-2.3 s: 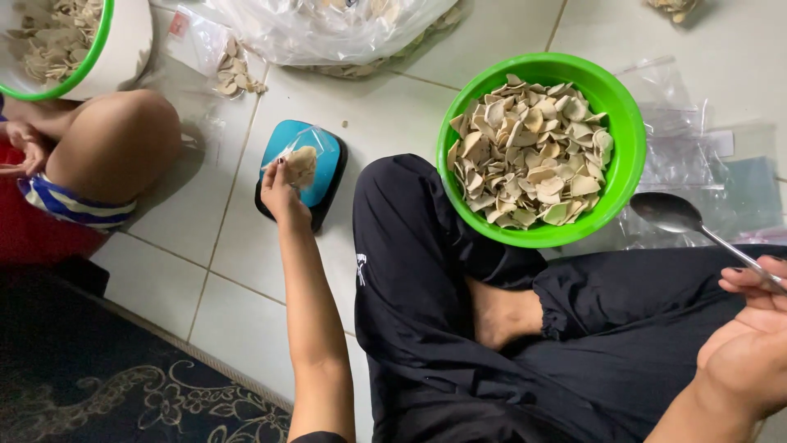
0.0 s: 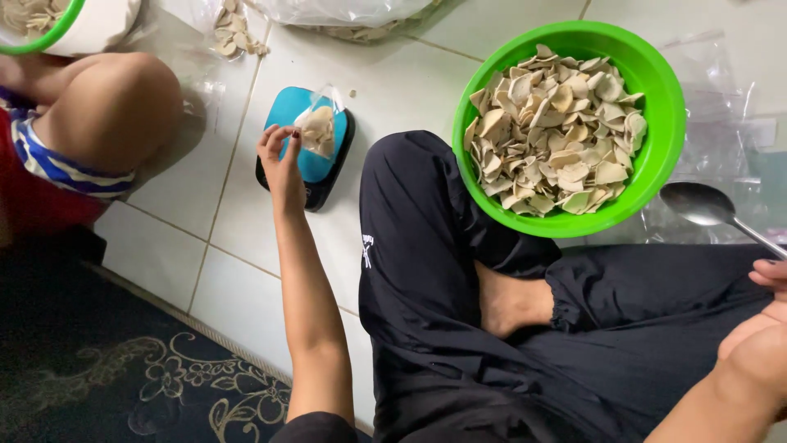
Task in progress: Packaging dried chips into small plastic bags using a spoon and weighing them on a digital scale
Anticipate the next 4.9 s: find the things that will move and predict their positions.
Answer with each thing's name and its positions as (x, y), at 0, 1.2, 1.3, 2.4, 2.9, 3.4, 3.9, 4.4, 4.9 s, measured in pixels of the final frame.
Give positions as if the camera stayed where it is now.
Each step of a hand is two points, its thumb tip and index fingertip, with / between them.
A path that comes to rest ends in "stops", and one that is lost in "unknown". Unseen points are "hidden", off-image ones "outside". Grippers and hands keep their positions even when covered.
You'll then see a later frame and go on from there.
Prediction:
metal spoon: hidden (657, 199) (650, 198) (629, 201) (628, 213) (612, 202) (617, 205) (615, 199) (708, 193)
small clear plastic bag of chips: (316, 128) (521, 173) (521, 173) (525, 173) (522, 173) (521, 171) (521, 172) (522, 170) (522, 159)
left hand: (296, 134)/(296, 134) (511, 177)/(495, 112) (512, 176)/(497, 112) (517, 169)/(506, 121) (519, 169)/(508, 121) (518, 171)/(506, 123) (520, 170)/(507, 124) (515, 169)/(507, 123) (493, 157)/(493, 105)

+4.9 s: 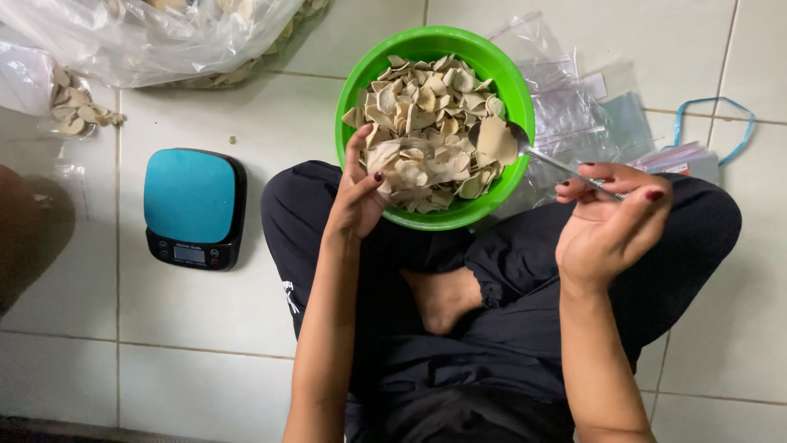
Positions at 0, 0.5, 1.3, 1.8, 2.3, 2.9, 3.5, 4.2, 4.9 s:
metal spoon: (556, 165) hidden hidden hidden hidden (592, 82) (593, 99) (528, 181) hidden
small clear plastic bag of chips: (408, 170) (402, 171) outside outside stops
small clear plastic bag of chips: hidden hidden hidden hidden hidden hidden (525, 42) (440, 159) (421, 165)
left hand: (380, 175)/(368, 126) (373, 185)/(358, 122) (383, 176)/(377, 130) (381, 161)/(381, 123) (386, 180)/(382, 135) (417, 190)/(412, 156) (465, 244)/(454, 236) (402, 176)/(401, 177) (393, 198)/(405, 145)
right hand: (638, 189)/(601, 186) (424, 208)/(434, 172) outside unknown

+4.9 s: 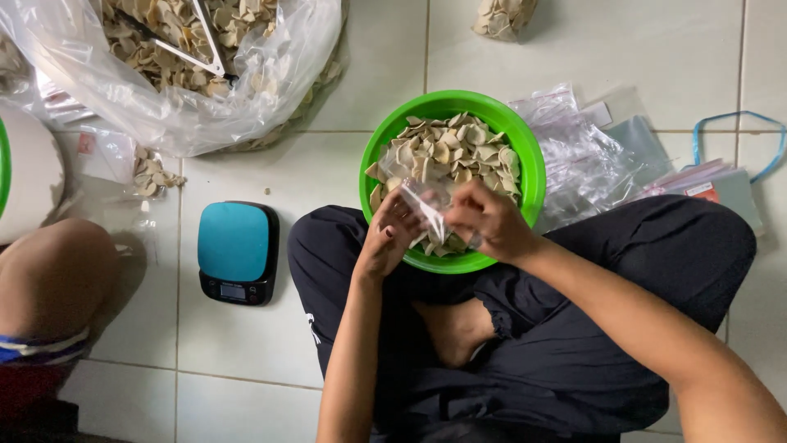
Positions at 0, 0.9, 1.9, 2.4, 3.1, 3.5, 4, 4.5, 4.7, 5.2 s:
metal spoon: hidden (505, 143) (451, 206) (462, 191) (476, 175) (540, 115) (512, 123) (543, 140) stops
small clear plastic bag of chips: (418, 199) (423, 219) (427, 217) (433, 192) (432, 202) (437, 195) (427, 197) (423, 200) stops
left hand: (392, 231)/(405, 182) (434, 245)/(424, 181) (436, 245)/(425, 185) (434, 220)/(398, 182) (437, 217)/(423, 196) (423, 213)/(419, 200) (396, 212)/(398, 198) stops
right hand: (448, 213)/(450, 218) (554, 135)/(534, 138) (460, 194)/(456, 195) (480, 165)/(474, 166) (512, 144)/(502, 146) (588, 105)/(574, 106) (526, 127)/(517, 124) (560, 117)/(551, 126) (579, 113)/(565, 123) (585, 110)/(570, 120)

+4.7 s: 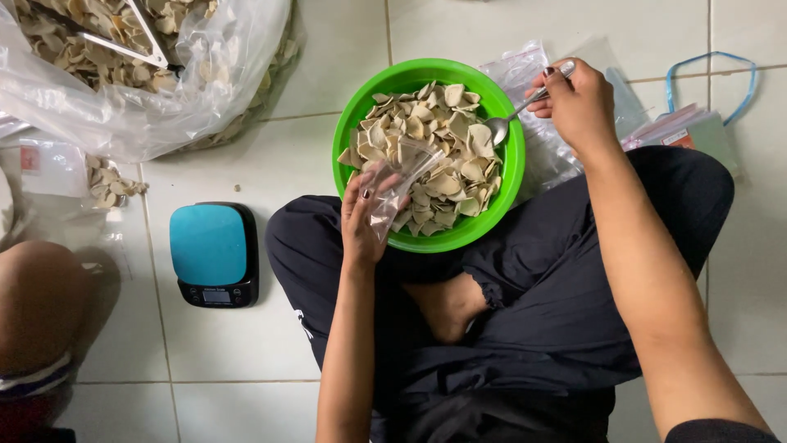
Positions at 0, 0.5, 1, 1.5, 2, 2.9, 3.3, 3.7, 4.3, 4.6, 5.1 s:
metal spoon: (523, 106) (519, 103) (502, 111) (485, 105) (495, 105) (481, 134) (542, 119) (445, 158) (523, 173) (498, 164) (501, 175)
small clear plastic bag of chips: (400, 185) (403, 184) (417, 187) (405, 189) (399, 187) (403, 190) (405, 184) (404, 189) stops
left hand: (367, 198)/(372, 178) (371, 201)/(373, 178) (387, 196)/(387, 175) (377, 199)/(372, 172) (370, 197)/(367, 185) (370, 195)/(367, 188) (371, 194)/(369, 183) (376, 192)/(371, 178) stops
right hand: (551, 70)/(538, 82) (557, 66)/(543, 79) (553, 71)/(537, 82) (537, 95)/(523, 97) (517, 84)/(511, 87) (507, 104)/(498, 111) (593, 72)/(584, 85) (477, 130)/(472, 141) (550, 136)/(550, 148) (513, 149)/(514, 153) (521, 153)/(512, 160)

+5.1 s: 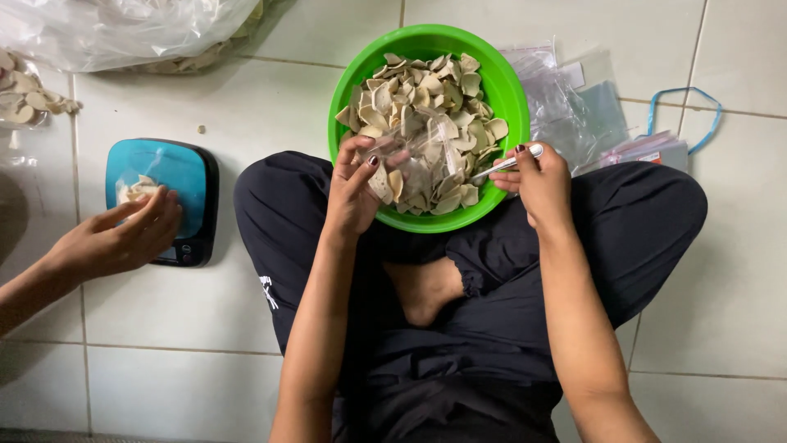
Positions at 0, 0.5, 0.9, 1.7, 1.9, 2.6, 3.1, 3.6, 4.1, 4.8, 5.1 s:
metal spoon: (498, 167) (497, 172) (503, 164) (449, 132) (477, 112) (515, 126) (509, 152) (491, 161) (488, 165) stops
right hand: (522, 148)/(511, 154) (522, 151)/(511, 157) (543, 140)/(531, 147) (498, 110)/(488, 115) (533, 108)/(516, 111) (554, 135)/(538, 139) (546, 138)/(530, 144) (526, 145)/(510, 151) (522, 148)/(506, 154) (502, 154)/(491, 161) (503, 152)/(490, 160)

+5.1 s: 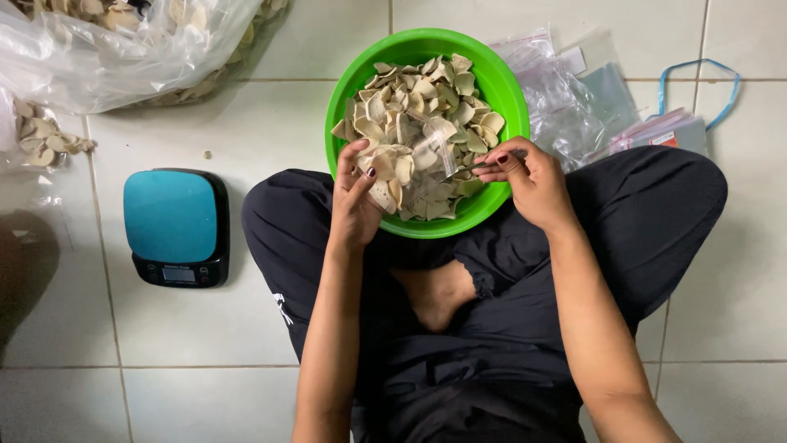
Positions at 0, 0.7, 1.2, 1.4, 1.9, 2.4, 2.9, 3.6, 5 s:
metal spoon: (482, 165) (477, 177) (529, 160) (569, 145) (466, 159) (534, 141) (495, 163) (511, 160) (495, 148)
right hand: (501, 150)/(489, 160) (496, 158)/(483, 165) (575, 135)/(559, 143) (636, 116)/(616, 130) (502, 138)/(488, 148) (581, 127)/(568, 133) (511, 148)/(504, 155) (546, 137)/(531, 145) (537, 154)/(527, 149)

